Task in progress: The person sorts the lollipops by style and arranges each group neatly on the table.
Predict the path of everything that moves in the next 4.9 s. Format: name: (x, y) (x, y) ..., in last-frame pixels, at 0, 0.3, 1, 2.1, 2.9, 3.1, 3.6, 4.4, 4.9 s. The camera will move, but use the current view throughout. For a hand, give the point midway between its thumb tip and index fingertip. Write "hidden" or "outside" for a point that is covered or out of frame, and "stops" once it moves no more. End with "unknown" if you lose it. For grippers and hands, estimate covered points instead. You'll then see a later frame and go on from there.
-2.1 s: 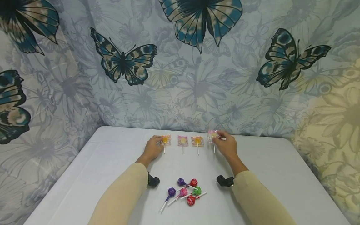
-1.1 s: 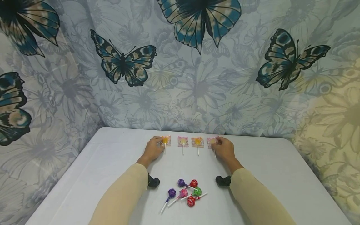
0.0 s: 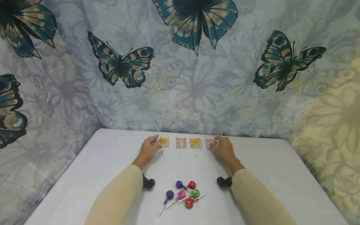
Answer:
purple ball lollipop: (170, 195) (170, 195) (170, 195) (170, 195) (170, 195) (170, 195) (170, 195) (170, 194) (162, 178)
left hand: (165, 141) (165, 135) (164, 138) (174, 178) (175, 189) (175, 190) (176, 193) (177, 195) (168, 179)
right hand: (218, 141) (219, 138) (217, 140) (204, 177) (197, 191) (197, 194) stops

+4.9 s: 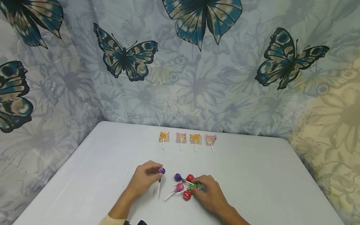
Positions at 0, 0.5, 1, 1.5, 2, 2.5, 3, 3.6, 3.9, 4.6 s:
purple ball lollipop: (161, 171) (158, 159) (157, 151) stops
green ball lollipop: (193, 187) (193, 186) (193, 185) (193, 186) (193, 186) (193, 184) (197, 178) (188, 157) (180, 150) (168, 148)
left hand: (167, 172) (163, 159) (162, 150) stops
right hand: (196, 188) (195, 188) (195, 187) (195, 187) (196, 187) (196, 185) (201, 179) (192, 158) (183, 150) (172, 148)

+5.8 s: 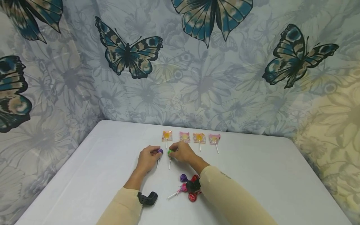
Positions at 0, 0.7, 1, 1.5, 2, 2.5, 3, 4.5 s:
right hand: (173, 153) (177, 150) (176, 152) (175, 153) (175, 152) (178, 150) (186, 148) (196, 187)

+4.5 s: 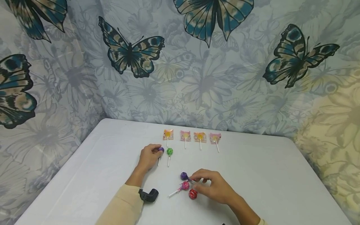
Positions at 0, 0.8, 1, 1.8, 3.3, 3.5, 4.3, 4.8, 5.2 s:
red ball lollipop: (193, 194) (193, 195) (193, 195) (193, 190) (187, 147) (185, 146) (180, 151) stops
right hand: (196, 185) (194, 197) (193, 199) (194, 193) (191, 148) (188, 147) (184, 151) stops

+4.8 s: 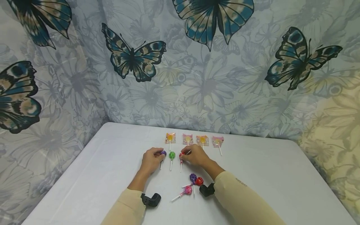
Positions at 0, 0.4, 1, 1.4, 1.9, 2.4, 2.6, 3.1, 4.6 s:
right hand: (185, 156) (185, 156) (188, 155) (190, 154) (202, 161) (207, 171) (207, 173) (206, 178) (208, 179)

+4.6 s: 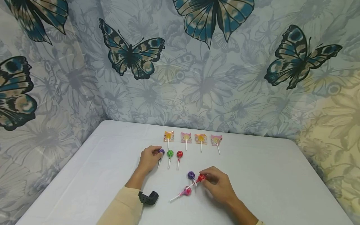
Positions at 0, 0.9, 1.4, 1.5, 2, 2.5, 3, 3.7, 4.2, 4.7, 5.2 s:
red ball lollipop: (201, 178) (208, 170) (210, 160) (209, 157) (202, 149) (197, 146) (193, 149) (191, 154) stops
right hand: (206, 178) (211, 170) (214, 160) (213, 158) (207, 149) (201, 145) (196, 148) (195, 153) (194, 154) (195, 154) (199, 150)

